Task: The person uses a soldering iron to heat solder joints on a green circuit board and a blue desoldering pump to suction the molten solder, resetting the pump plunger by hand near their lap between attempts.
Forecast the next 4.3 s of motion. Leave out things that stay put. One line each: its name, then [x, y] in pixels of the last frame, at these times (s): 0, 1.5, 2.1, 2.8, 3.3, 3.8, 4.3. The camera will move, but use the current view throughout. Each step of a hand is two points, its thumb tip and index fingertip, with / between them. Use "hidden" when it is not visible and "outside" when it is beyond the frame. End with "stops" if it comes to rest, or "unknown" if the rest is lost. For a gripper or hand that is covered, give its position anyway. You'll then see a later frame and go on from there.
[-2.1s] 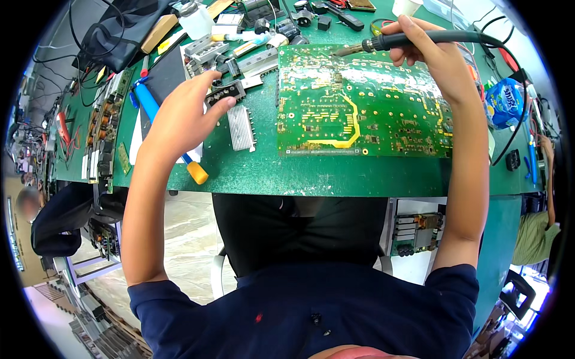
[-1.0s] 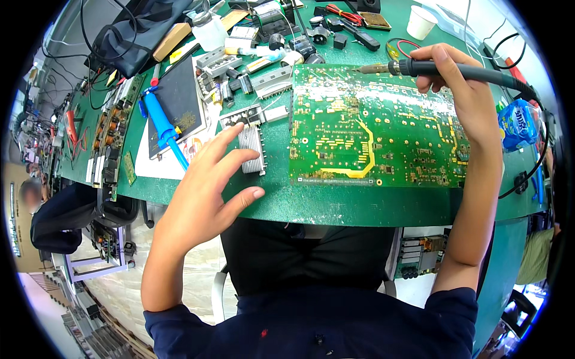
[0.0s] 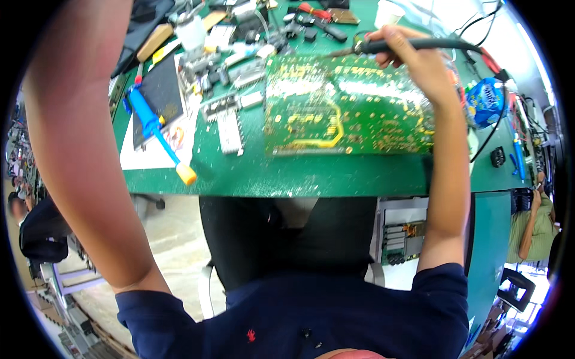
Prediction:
black soldering iron: [377, 47] [374, 50] [377, 50] [385, 47] [389, 48] [391, 69] [372, 147]
blue desoldering pump: [148, 119] [148, 119] [148, 119] [148, 119] [135, 112] [87, 146] [219, 218]
right hand: [390, 32]/[379, 44] [384, 31]/[375, 42] [387, 30]/[377, 41] [401, 23]/[391, 38] [405, 26]/[387, 40] [424, 75]/[390, 52] [405, 210]/[378, 150]

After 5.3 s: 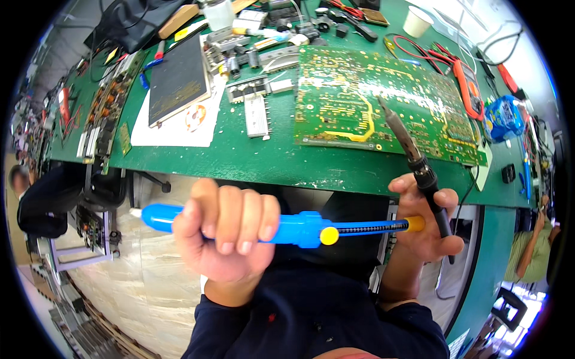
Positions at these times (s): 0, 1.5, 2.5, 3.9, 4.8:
black soldering iron: [425, 178] [401, 194] [341, 229] [359, 226] [345, 217]
blue desoldering pump: [283, 230] [282, 198] [295, 213] [301, 210] [299, 207]
left hand: [181, 197]/[206, 232] [190, 155]/[218, 149] [244, 160]/[249, 188] [266, 153]/[265, 179] [266, 150]/[262, 173]
right hand: [462, 261]/[440, 194] [443, 276]/[421, 206] [347, 306]/[347, 258] [331, 306]/[363, 257] [309, 305]/[346, 255]

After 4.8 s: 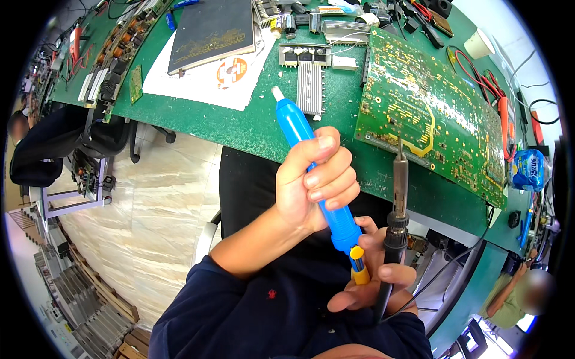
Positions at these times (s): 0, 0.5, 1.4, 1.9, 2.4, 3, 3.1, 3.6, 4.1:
black soldering iron: [395, 241] [381, 240] [386, 239] [488, 245] [497, 67] [447, 10] stops
blue desoldering pump: [331, 203] [324, 197] [330, 195] [267, 167] [216, 174] [209, 175] [210, 178] [215, 187] [397, 266]
left hand: [318, 137]/[306, 162] [319, 131]/[307, 154] [316, 121]/[309, 144] [213, 92]/[218, 120] [153, 121]/[164, 142] [149, 136]/[160, 152] [148, 138]/[160, 155] [138, 181]/[158, 166] [393, 271]/[404, 240]
right hand: [324, 312]/[383, 277] [311, 305]/[364, 271] [319, 300]/[365, 258] [500, 272]/[492, 234] [517, 75]/[503, 67] [457, 8]/[454, 10] [451, 6]/[448, 10] [452, 13]/[436, 24] [429, 298]/[423, 205]

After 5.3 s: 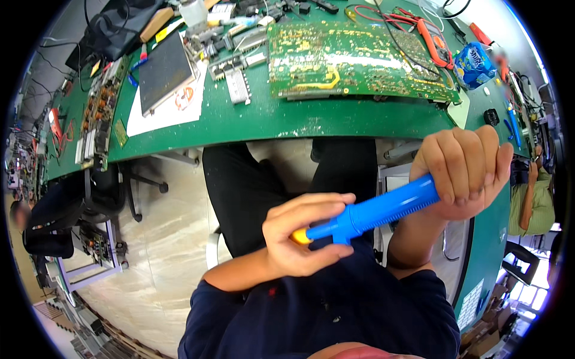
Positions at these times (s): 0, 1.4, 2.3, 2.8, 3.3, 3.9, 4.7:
blue desoldering pump: [386, 208] [298, 216] [296, 218] [357, 193] [359, 173] [317, 194] [292, 200]
left hand: [344, 254]/[339, 204] [284, 217]/[301, 213] [283, 221]/[302, 214] [285, 232]/[292, 211] [262, 310]/[288, 250] [324, 261]/[309, 247] [299, 248]/[284, 247]
right hand: [511, 136]/[491, 180] [300, 182]/[308, 206] [298, 205]/[313, 218] [466, 141]/[442, 159] [472, 76]/[455, 101] [389, 70]/[377, 115] [337, 86]/[339, 123]

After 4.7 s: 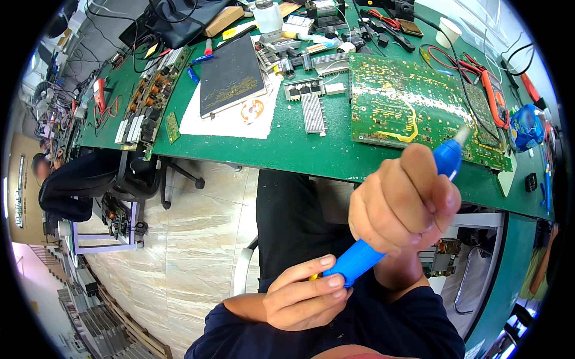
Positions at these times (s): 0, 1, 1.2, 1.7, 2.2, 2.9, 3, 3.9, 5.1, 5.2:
blue desoldering pump: [364, 255] [384, 224] [346, 205] [302, 208] [350, 231] [328, 194] [327, 187] [308, 164] stops
left hand: [344, 289]/[336, 290] [328, 273]/[326, 200] [356, 232]/[348, 188] [271, 173]/[288, 172] [312, 141]/[316, 173] [289, 110]/[292, 139] [287, 106]/[290, 133] [274, 106]/[277, 125] [290, 111]/[286, 130] [291, 111]/[287, 132]
right hand: [454, 174]/[435, 199] [426, 149]/[387, 160] [330, 204]/[333, 148] [351, 295]/[357, 262] [371, 330]/[378, 268] [326, 266]/[335, 245] [325, 260]/[334, 238] [316, 225]/[322, 214] [313, 222]/[323, 218] [313, 221]/[323, 217]

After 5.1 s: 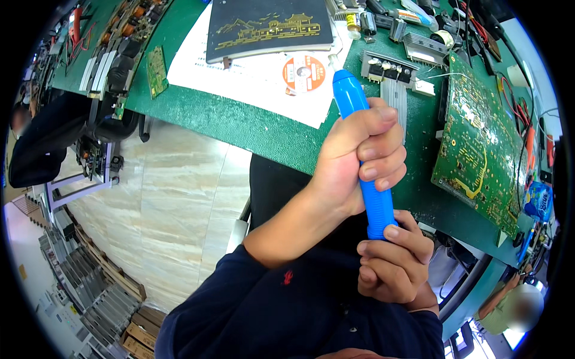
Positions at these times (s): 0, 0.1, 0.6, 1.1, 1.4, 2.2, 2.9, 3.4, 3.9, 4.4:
blue desoldering pump: [376, 193] [377, 194] [382, 194] [382, 189] [377, 193] [373, 198] [404, 262] [392, 271] [375, 264] [265, 231]
left hand: [372, 104]/[357, 133] [374, 107]/[358, 136] [378, 108]/[364, 137] [377, 99]/[365, 126] [370, 92]/[362, 119] [391, 114]/[375, 139] [412, 260]/[406, 249] [393, 271]/[396, 257] [367, 252]/[367, 246] [327, 225]/[334, 210]
right hand: [357, 263]/[365, 256] [358, 263]/[367, 256] [364, 261]/[374, 255] [361, 252]/[374, 250] [353, 270]/[367, 262] [337, 263]/[342, 256] [427, 299]/[440, 259] [399, 293]/[420, 278] [405, 284]/[410, 280] [368, 241]/[380, 222]

